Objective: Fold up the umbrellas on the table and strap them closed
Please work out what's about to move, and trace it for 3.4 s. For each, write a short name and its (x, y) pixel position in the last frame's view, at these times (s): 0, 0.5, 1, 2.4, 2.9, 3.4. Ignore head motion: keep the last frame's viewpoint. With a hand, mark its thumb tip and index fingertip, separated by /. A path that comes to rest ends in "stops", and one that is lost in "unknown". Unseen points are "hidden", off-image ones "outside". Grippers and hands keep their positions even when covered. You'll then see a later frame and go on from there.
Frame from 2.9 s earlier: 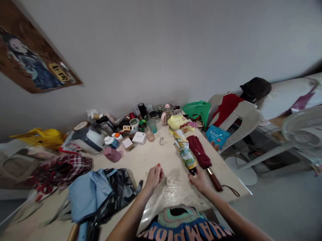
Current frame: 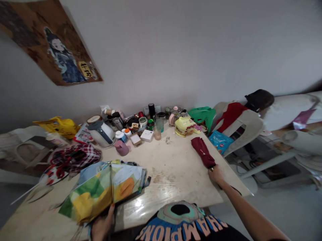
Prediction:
burgundy folding umbrella: (204, 155) (206, 154) (182, 144) (174, 147) (198, 137) (214, 134)
right hand: (209, 170)/(212, 167) (208, 165)/(209, 168) (192, 168)/(191, 158) (187, 169)/(190, 171) (201, 167)/(199, 165) (208, 155)/(211, 159)

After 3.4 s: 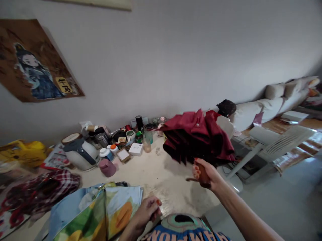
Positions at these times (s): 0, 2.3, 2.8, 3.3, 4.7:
burgundy folding umbrella: (198, 140) outside outside (318, 145) (222, 141)
right hand: (196, 159)/(199, 164) (270, 168)/(270, 177) unknown

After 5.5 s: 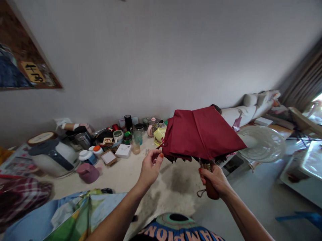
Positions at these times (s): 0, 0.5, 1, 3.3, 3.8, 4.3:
burgundy folding umbrella: (199, 137) (190, 136) (182, 136) (172, 147) (169, 145) (153, 136)
left hand: (164, 155)/(162, 155) (177, 161)/(175, 159) (184, 174)/(184, 165) (179, 166)/(178, 171) unknown
right hand: (199, 168)/(202, 171) (189, 167)/(192, 168) (183, 169)/(183, 163) (177, 178)/(177, 178) (178, 171)/(176, 171) (187, 166)/(184, 163)

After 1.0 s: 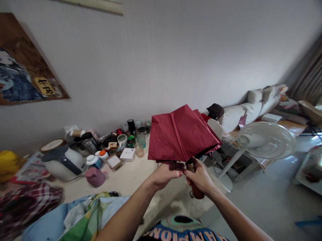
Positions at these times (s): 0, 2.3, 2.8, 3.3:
burgundy folding umbrella: (182, 137) (173, 149) (170, 147) (154, 138)
left hand: (184, 174)/(186, 165) (181, 167)/(180, 172) unknown
right hand: (184, 170)/(185, 164) (180, 179)/(179, 179) (179, 171)/(177, 172) (190, 167)/(186, 164)

